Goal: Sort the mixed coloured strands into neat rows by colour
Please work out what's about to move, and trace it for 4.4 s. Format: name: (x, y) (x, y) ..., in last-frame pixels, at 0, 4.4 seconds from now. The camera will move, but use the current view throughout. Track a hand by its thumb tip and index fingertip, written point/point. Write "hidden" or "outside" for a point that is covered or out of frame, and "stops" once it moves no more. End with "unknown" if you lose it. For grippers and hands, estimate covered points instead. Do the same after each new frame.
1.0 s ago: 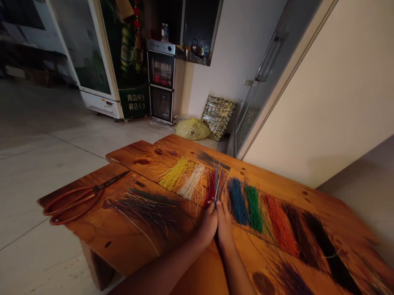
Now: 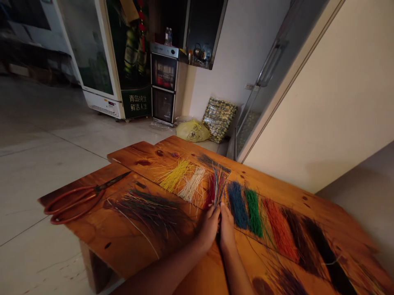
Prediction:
bundle of mixed coloured strands: (218, 193) (224, 199)
right hand: (221, 204)/(214, 203) (232, 207)/(232, 214)

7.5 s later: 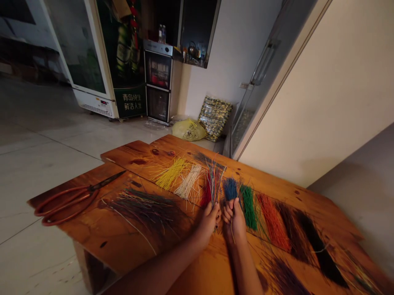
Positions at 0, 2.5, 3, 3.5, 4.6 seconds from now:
left hand: (220, 203)/(219, 211) (224, 206)/(223, 209) (227, 211)/(227, 208) (218, 201)/(220, 210) (223, 204)/(222, 211)
right hand: (236, 199)/(231, 209) (226, 201)/(224, 203) (232, 199)/(229, 203) (236, 199)/(232, 209) (225, 202)/(224, 203)

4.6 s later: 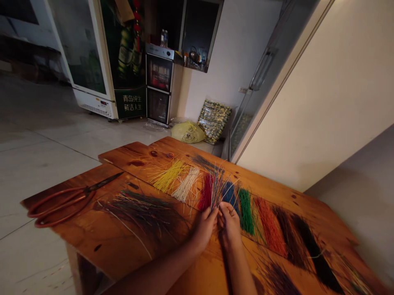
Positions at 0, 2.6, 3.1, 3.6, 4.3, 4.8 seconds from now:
thin pale strands: hidden hidden (231, 194) (233, 198) (234, 224) (230, 223)
right hand: (223, 205)/(222, 207) (224, 204)/(223, 203) (224, 204)/(223, 205) (228, 205)/(228, 206) (241, 207)/(239, 216) (235, 206)/(233, 214)

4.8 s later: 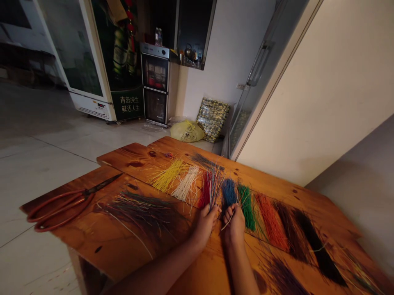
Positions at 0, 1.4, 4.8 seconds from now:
thin pale strands: (230, 220) (223, 228) hidden
right hand: (235, 203)/(233, 211) (222, 202)/(221, 204) (221, 203)/(220, 206)

